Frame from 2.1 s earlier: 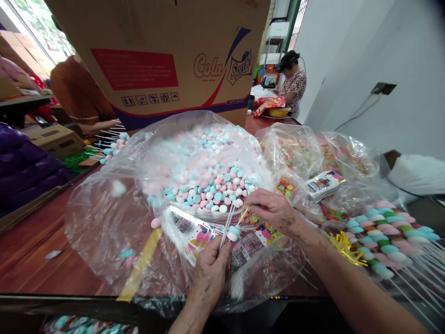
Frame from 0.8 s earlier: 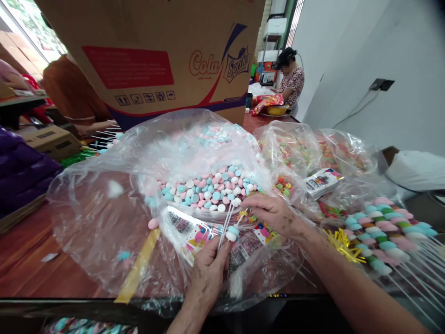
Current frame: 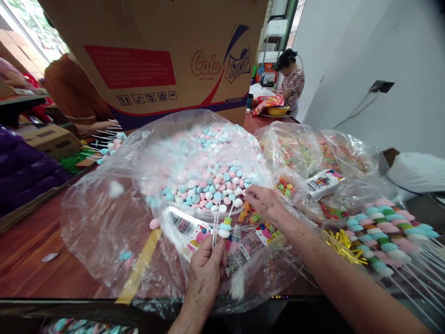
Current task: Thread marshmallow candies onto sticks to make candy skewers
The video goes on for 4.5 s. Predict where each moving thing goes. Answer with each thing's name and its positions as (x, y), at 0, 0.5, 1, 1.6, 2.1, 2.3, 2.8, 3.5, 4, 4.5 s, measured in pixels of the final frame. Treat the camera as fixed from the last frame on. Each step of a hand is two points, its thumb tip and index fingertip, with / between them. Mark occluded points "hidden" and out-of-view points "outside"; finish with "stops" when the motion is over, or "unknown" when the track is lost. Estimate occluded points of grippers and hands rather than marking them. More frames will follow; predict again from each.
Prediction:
white marshmallow: hidden (238, 196) (242, 199) (238, 204) (231, 222) (232, 224) (232, 217) (227, 216) (229, 217) (231, 216)
right hand: (246, 196)/(244, 198) (238, 201)/(232, 198) (243, 197)/(238, 195) (244, 205)/(233, 199) (237, 222)/(224, 215) (238, 226)/(223, 218) (252, 218)/(243, 200) (249, 210)/(244, 213) (242, 217)/(240, 221) (246, 209)/(242, 213)

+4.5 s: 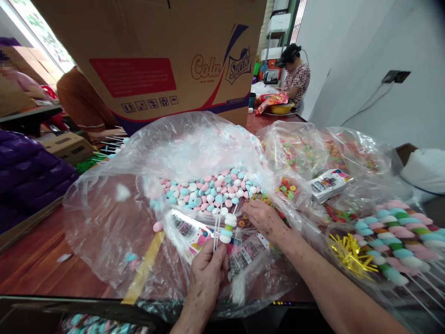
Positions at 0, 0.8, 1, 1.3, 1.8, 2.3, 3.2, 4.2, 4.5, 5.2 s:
white skewer sticks: (217, 231) (217, 233) (224, 229) (227, 227) (226, 227) (226, 227) (204, 231) (210, 231) (212, 231) (220, 228)
marshmallow skewer with green ring: (227, 233) (227, 234) (232, 234) (234, 233) (232, 233) (233, 233) (215, 229) (220, 229) (222, 230) (227, 231)
green gummy ring: (229, 227) (229, 228) (234, 229) (236, 229) (234, 230) (235, 229) (215, 226) (221, 226) (223, 226) (229, 227)
white marshmallow: (231, 220) (231, 221) (237, 222) (238, 222) (237, 222) (238, 223) (216, 219) (222, 220) (225, 219) (231, 220)
yellow-orange gummy ring: hidden hidden (249, 205) (248, 205) (243, 209) (242, 216) (217, 212) (224, 212) (227, 212) (234, 215)
left hand: (227, 243)/(226, 257) (226, 243)/(226, 261) (230, 245)/(229, 261) (230, 246)/(230, 264) (229, 245)/(229, 263) (230, 244)/(230, 263) (217, 240)/(219, 250) (220, 242)/(220, 253) (221, 242)/(223, 255) (227, 243)/(226, 261)
right hand: (248, 212)/(243, 216) (249, 215)/(245, 219) (250, 204)/(248, 206) (249, 204)/(249, 204) (246, 210)/(242, 208) (247, 209)/(242, 207) (232, 202)/(225, 203) (241, 203)/(238, 203) (239, 203)/(234, 202) (239, 201)/(242, 199)

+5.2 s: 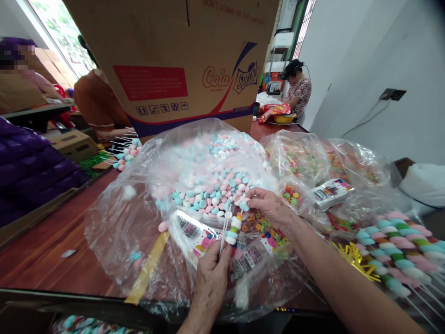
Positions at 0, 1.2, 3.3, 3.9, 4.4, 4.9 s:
white skewer sticks: (225, 229) (224, 229) (227, 230) (235, 230) (220, 229) (220, 229)
marshmallow skewer with green ring: (233, 233) (231, 233) (410, 226) hidden hidden hidden
pale blue marshmallow: (244, 205) (235, 217) hidden hidden hidden hidden
left hand: (232, 244)/(231, 262) (228, 244)/(229, 260) (237, 242)/(232, 241) (233, 249)/(236, 266) (222, 243)/(224, 241) (225, 242)/(227, 250)
right hand: (246, 203)/(248, 202) (240, 219)/(231, 216) (434, 216)/(422, 210) (235, 237)/(235, 244) (230, 212)/(223, 212) (244, 208)/(238, 208)

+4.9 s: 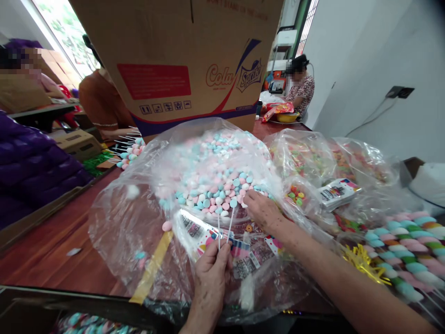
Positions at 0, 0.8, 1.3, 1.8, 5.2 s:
white skewer sticks: (225, 229) (228, 228) (229, 230) (234, 229) (229, 233)
blue and white marshmallows: hidden (242, 210) (244, 207) (248, 203) (236, 222)
left hand: (231, 242)/(232, 250) (232, 242)/(232, 257) (235, 243)/(234, 258) (238, 244)/(236, 263) (234, 243)/(235, 253)
right hand: (248, 208)/(243, 208) (244, 213)/(240, 211) (243, 214)/(237, 215) (250, 204)/(247, 199) (250, 228)/(248, 234)

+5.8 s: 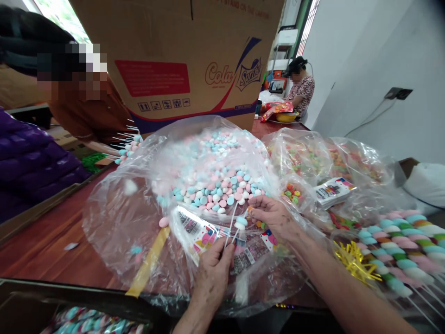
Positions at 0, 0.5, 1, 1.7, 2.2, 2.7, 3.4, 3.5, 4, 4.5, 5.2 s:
white skewer sticks: (233, 226) (233, 227) (227, 226) (224, 230) (223, 229) (223, 230) (227, 227) (227, 227) (228, 227) (229, 226) (232, 229)
blue and white marshmallows: (241, 223) (241, 223) (230, 234) (229, 230) (229, 228) (229, 229) (232, 230) (233, 231) (233, 232) (233, 232) (237, 233)
orange gummy ring: (250, 209) (245, 215) (239, 217) (231, 221) (231, 220) (232, 220) (236, 222) (236, 223) (237, 223) (237, 223) (240, 225)
pink marshmallow: hidden hidden hidden hidden hidden (242, 203) (245, 205) (244, 205) (243, 204) (242, 207) (242, 212)
left hand: (233, 245)/(235, 256) (233, 244)/(235, 256) (231, 242)/(231, 256) (229, 239)/(231, 248) (227, 240)/(229, 248) (227, 241)/(229, 250) (230, 242)/(230, 256) (230, 242)/(231, 257) (230, 243)/(231, 257) (230, 244)/(232, 257) (231, 245)/(232, 261)
right hand: (249, 211)/(249, 204) (249, 215)/(244, 214) (238, 226)/(229, 226) (254, 205)/(252, 206) (238, 198)/(237, 200) (245, 204)/(244, 204) (243, 205)/(246, 204) (242, 205)/(245, 203) (241, 209)/(243, 203) (244, 208)/(241, 202) (244, 212)/(240, 208)

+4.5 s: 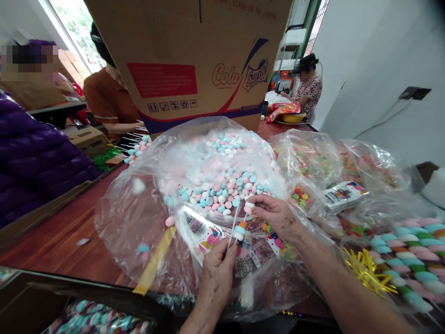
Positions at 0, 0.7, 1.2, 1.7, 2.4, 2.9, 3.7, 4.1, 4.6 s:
pink marshmallow: (249, 209) (249, 213) (248, 210) (246, 210) (237, 209) (244, 210) stops
small white marshmallow: hidden hidden (252, 200) (248, 204) (239, 206) (246, 204) (249, 201) (243, 205) (243, 207)
right hand: (250, 209)/(248, 203) (251, 214)/(246, 209) (252, 201)/(251, 199) (249, 208)/(245, 201) (245, 213)/(238, 207) (251, 208)/(245, 202) (254, 204)/(248, 199) (248, 209)/(243, 204) (247, 209)/(241, 207)

